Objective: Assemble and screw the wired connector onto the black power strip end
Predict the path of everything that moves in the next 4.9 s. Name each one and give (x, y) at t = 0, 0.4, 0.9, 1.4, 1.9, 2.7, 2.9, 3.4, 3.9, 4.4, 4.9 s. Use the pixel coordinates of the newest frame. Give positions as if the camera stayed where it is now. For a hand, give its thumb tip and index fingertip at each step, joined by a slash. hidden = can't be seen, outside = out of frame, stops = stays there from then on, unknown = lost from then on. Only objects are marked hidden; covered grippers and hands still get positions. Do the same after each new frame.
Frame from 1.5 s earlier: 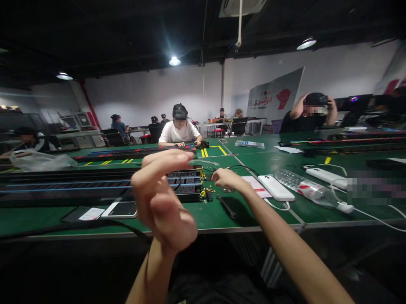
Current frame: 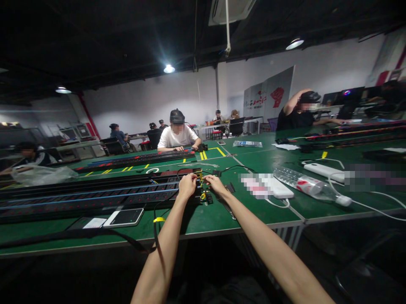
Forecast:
left hand: (196, 179)/(198, 178) (196, 181)/(198, 182) (197, 181)/(200, 181) (197, 182)/(202, 181) (202, 181)/(204, 181) (198, 181)/(202, 182) (198, 182)/(202, 182) (200, 183)/(203, 180) (199, 185)/(204, 182) (205, 184)/(205, 183) (205, 182)/(204, 183)
right hand: (205, 178)/(202, 179) (206, 185)/(200, 183) (207, 188)/(202, 183) (208, 189)/(205, 182) (203, 184)/(204, 183) (203, 185)/(201, 185) (203, 185)/(202, 185) (204, 186)/(202, 185) (204, 185)/(205, 183) (217, 176)/(215, 174) (233, 175)/(229, 173)

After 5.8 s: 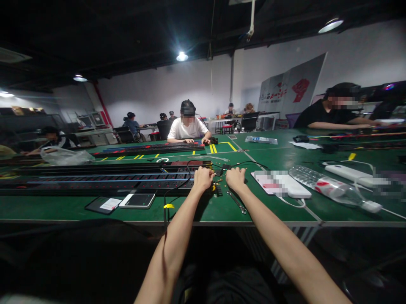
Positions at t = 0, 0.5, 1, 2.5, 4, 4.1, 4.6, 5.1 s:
small dark end plate: (240, 182) (240, 182) (240, 182) (240, 182) (242, 173) (239, 173) (217, 177) (215, 179)
right hand: (228, 176)/(227, 176) (219, 173)/(218, 172) (216, 176)/(214, 175) (216, 175)/(216, 171) (247, 168)/(247, 166) (244, 167)/(245, 164) (218, 177)/(218, 175) (217, 179)/(214, 176)

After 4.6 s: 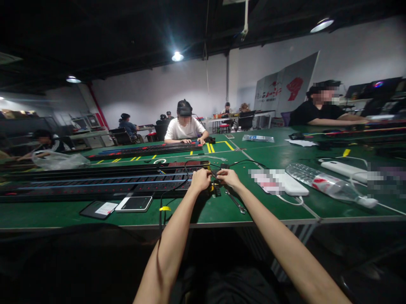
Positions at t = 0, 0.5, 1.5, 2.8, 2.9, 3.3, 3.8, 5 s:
left hand: (210, 175)/(212, 176) (210, 176)/(211, 175) (213, 179)/(213, 165) (213, 178)/(214, 173) (213, 178)/(213, 174) (213, 178)/(214, 173) stops
right hand: (216, 177)/(216, 175) (215, 179)/(213, 176) (212, 179)/(207, 173) (228, 177)/(226, 176) (228, 177)/(226, 175) (224, 175)/(223, 176) (215, 176)/(214, 176) (214, 176)/(213, 174)

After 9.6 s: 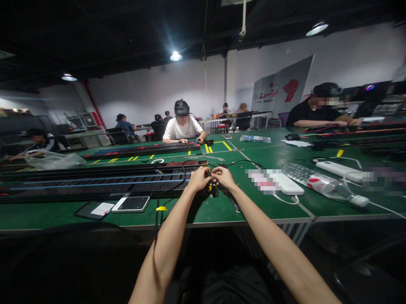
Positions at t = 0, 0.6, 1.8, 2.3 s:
right hand: (211, 175)/(213, 173) (212, 176)/(212, 172) (213, 167)/(212, 169) (212, 176)/(211, 172)

